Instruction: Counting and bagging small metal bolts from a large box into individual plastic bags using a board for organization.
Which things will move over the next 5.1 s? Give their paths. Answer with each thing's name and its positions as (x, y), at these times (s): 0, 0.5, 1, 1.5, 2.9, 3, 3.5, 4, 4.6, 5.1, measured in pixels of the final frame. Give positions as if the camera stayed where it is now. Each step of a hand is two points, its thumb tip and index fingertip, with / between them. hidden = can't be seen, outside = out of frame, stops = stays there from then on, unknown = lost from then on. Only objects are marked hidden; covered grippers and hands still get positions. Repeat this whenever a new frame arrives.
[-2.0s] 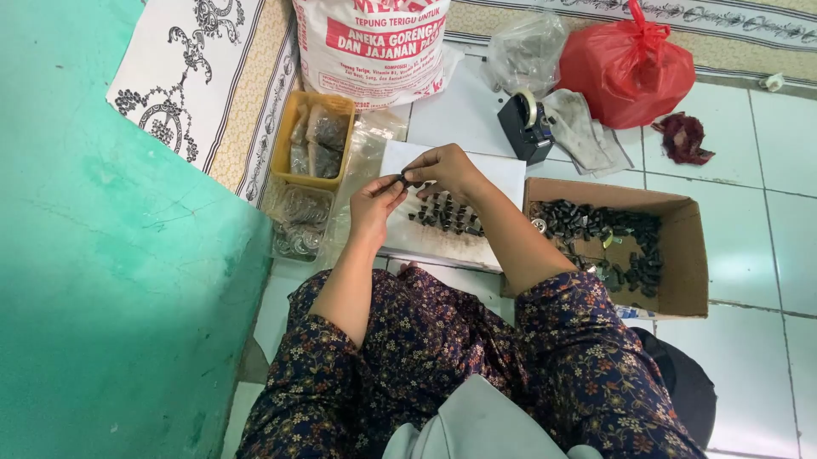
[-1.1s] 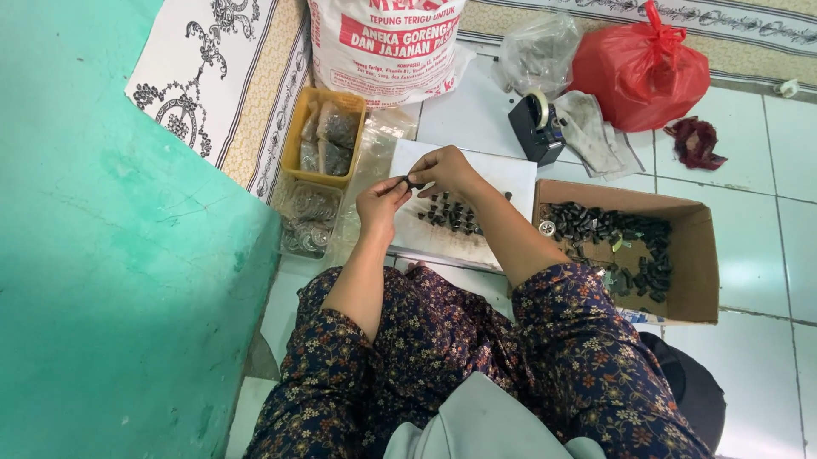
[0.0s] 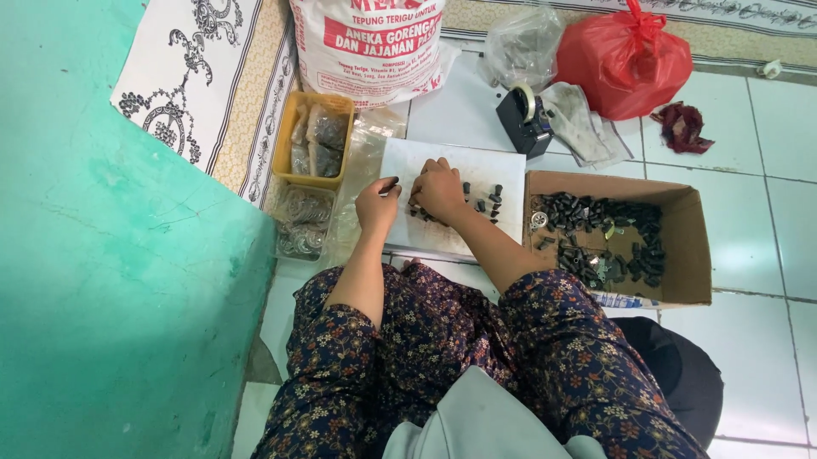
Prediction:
small black bolt: (414, 194) (449, 184) (449, 184) (449, 184) hidden hidden hidden hidden hidden hidden
small black bolt: hidden hidden hidden hidden (458, 207) (449, 204) (429, 193) (417, 196) stops
left hand: (397, 189)/(394, 181) (436, 191)/(433, 177) (594, 237)/(594, 229) (598, 273)/(598, 263) (464, 223)/(458, 213) (455, 217)/(449, 207) (432, 203)/(429, 195) (420, 206)/(412, 186) (404, 200)/(401, 184) (401, 198)/(400, 186)
right hand: (415, 195)/(416, 195) (537, 192)/(535, 190) (633, 259)/(635, 254) (614, 255)/(613, 260) (476, 209)/(475, 203) (468, 206)/(465, 201) (438, 196)/(438, 194) (424, 199)/(422, 190) (422, 195)/(421, 191) (421, 200)/(422, 198)

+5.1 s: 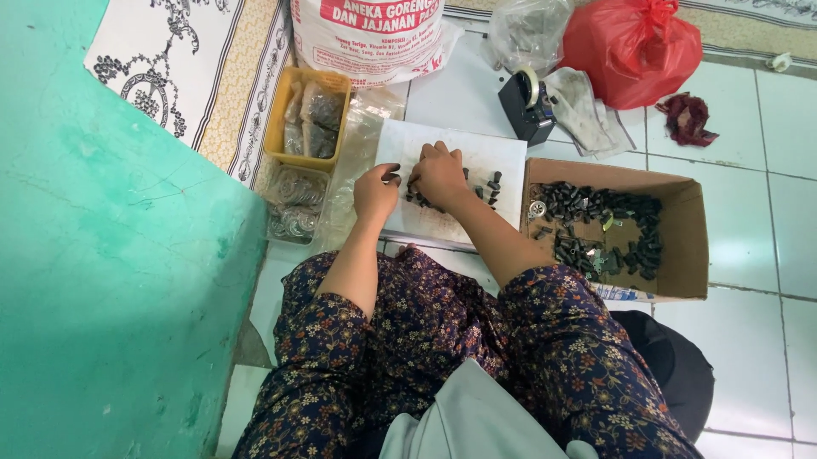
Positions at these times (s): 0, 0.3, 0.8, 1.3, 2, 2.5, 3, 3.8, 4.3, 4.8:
small black bolt: hidden hidden hidden hidden (601, 243) (535, 257) (492, 248) (416, 200) (395, 195) (398, 207)
left hand: (397, 181)/(396, 168) (398, 178)/(395, 166) (525, 201)/(525, 186) (607, 260)/(611, 252) (593, 247)/(593, 242) (530, 258)/(529, 251) (486, 254)/(485, 243) (411, 206)/(412, 198) (396, 205)/(396, 194) (385, 199)/(383, 188)
right hand: (417, 183)/(418, 181) (459, 173)/(458, 168) (654, 250)/(656, 248) (636, 265)/(631, 263) (614, 252)/(613, 245) (542, 256)/(538, 251) (506, 250)/(503, 242) (425, 202)/(422, 194) (404, 195)/(401, 188) (398, 205)/(402, 207)

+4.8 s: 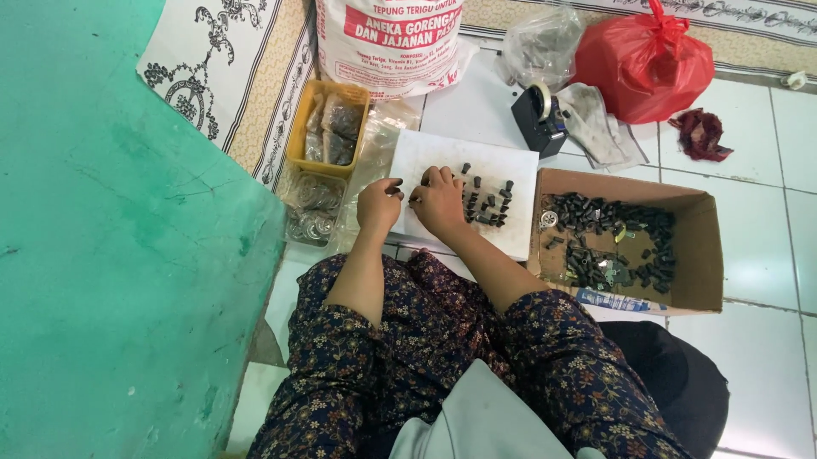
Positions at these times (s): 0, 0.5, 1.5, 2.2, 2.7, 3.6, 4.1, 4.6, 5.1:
small black bolt: hidden hidden hidden (607, 247) (596, 235) (492, 208) (433, 184) (409, 179) (407, 192)
left hand: (401, 194)/(399, 184) (402, 195)/(399, 184) (599, 262)/(602, 257) (610, 255)/(604, 246) (590, 235)/(589, 228) (481, 212)/(488, 205) (426, 191)/(429, 186) (401, 184)/(400, 174) (400, 180)/(400, 172)
right hand: (414, 199)/(418, 201) (460, 191)/(459, 186) (630, 265)/(628, 258) (613, 245)/(615, 241) (622, 234)/(616, 234) (506, 212)/(507, 206) (441, 189)/(440, 180) (417, 177)/(413, 172) (412, 192)/(411, 190)

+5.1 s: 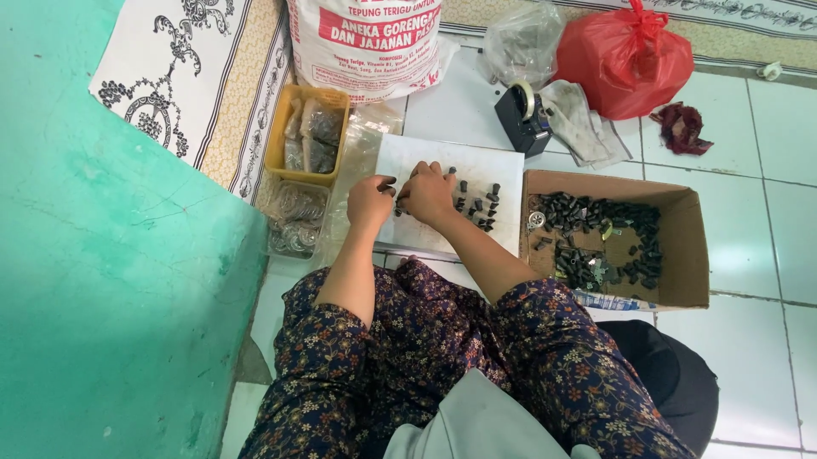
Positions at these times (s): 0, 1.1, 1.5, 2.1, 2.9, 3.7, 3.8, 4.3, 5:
small black bolt: hidden hidden hidden (621, 270) (583, 255) (444, 210) (441, 202) (415, 189) (392, 179)
left hand: (391, 190)/(392, 182) (390, 189)/(389, 183) (485, 199)/(485, 186) (612, 273)/(610, 267) (567, 256)/(572, 248) (436, 214)/(436, 205) (435, 206)/(435, 197) (406, 191)/(412, 184) (382, 183)/(387, 178)
right hand: (405, 202)/(404, 200) (425, 189)/(426, 187) (614, 236)/(617, 231) (631, 266)/(630, 267) (586, 259)/(586, 252) (520, 203)/(518, 198) (484, 205)/(486, 195) (425, 186)/(426, 179) (401, 181)/(398, 175)

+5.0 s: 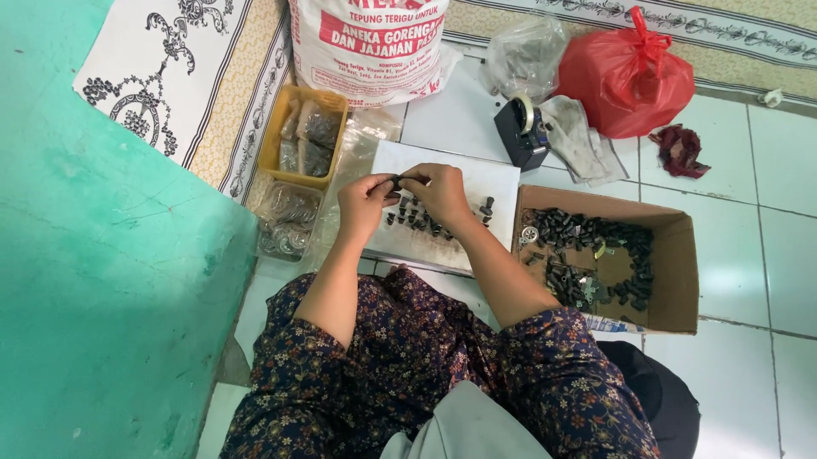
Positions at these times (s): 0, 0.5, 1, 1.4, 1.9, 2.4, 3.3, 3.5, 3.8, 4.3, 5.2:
small black bolt: (397, 180) (395, 200) (399, 208) (403, 214) stops
small black bolt: hidden hidden hidden hidden hidden hidden (564, 261) (541, 258) (498, 252) (457, 240) (402, 188)
left hand: (387, 183)/(392, 178) (383, 194)/(389, 180) (384, 199)/(390, 181) (390, 189)/(391, 174) (530, 224)/(534, 205) (568, 279)/(565, 278) (563, 264)/(564, 256) (538, 263)/(540, 253) (495, 259)/(494, 251) (450, 246)/(451, 239) (400, 193)/(397, 187)
right hand: (406, 182)/(404, 176) (405, 200)/(405, 200) (409, 198)/(409, 198) (457, 185)/(459, 180) (635, 287)/(639, 282) (596, 287)/(592, 289) (583, 269)/(576, 264) (573, 263)/(569, 259) (541, 258)/(539, 254) (469, 245)/(471, 241) (412, 188)/(409, 182)

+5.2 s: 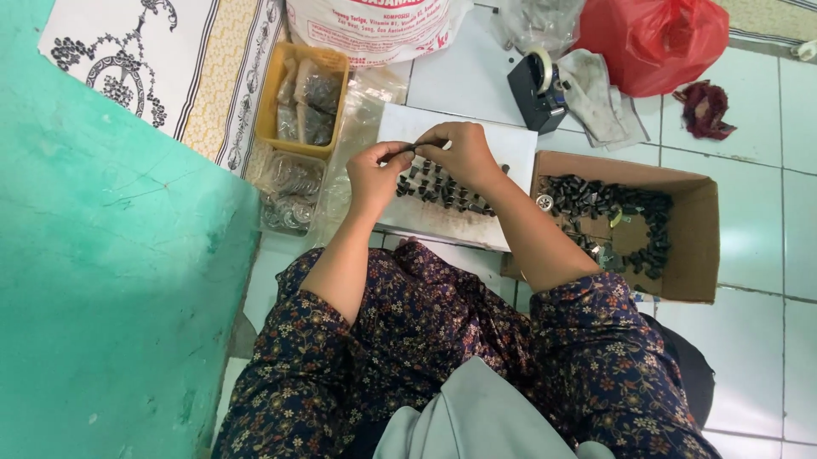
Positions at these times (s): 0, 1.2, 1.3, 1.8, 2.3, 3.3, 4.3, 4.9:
small black bolt: (411, 148) (410, 172) (410, 172) (410, 172) (410, 172) (410, 172) (410, 172) hidden
small black bolt: hidden hidden hidden hidden hidden (586, 236) (545, 240) (445, 186)
left hand: (409, 154)/(406, 147) (401, 158)/(399, 146) (404, 156)/(401, 143) (524, 186)/(526, 172) (575, 249)/(580, 243) (585, 237)/(587, 232) (533, 238)/(532, 230) (440, 195)/(438, 184)
right hand: (422, 148)/(419, 142) (442, 154)/(442, 150) (480, 151)/(479, 147) (632, 257)/(635, 251) (609, 259)/(608, 251) (596, 237)/(593, 235) (569, 243)/(571, 239) (456, 198)/(458, 185)

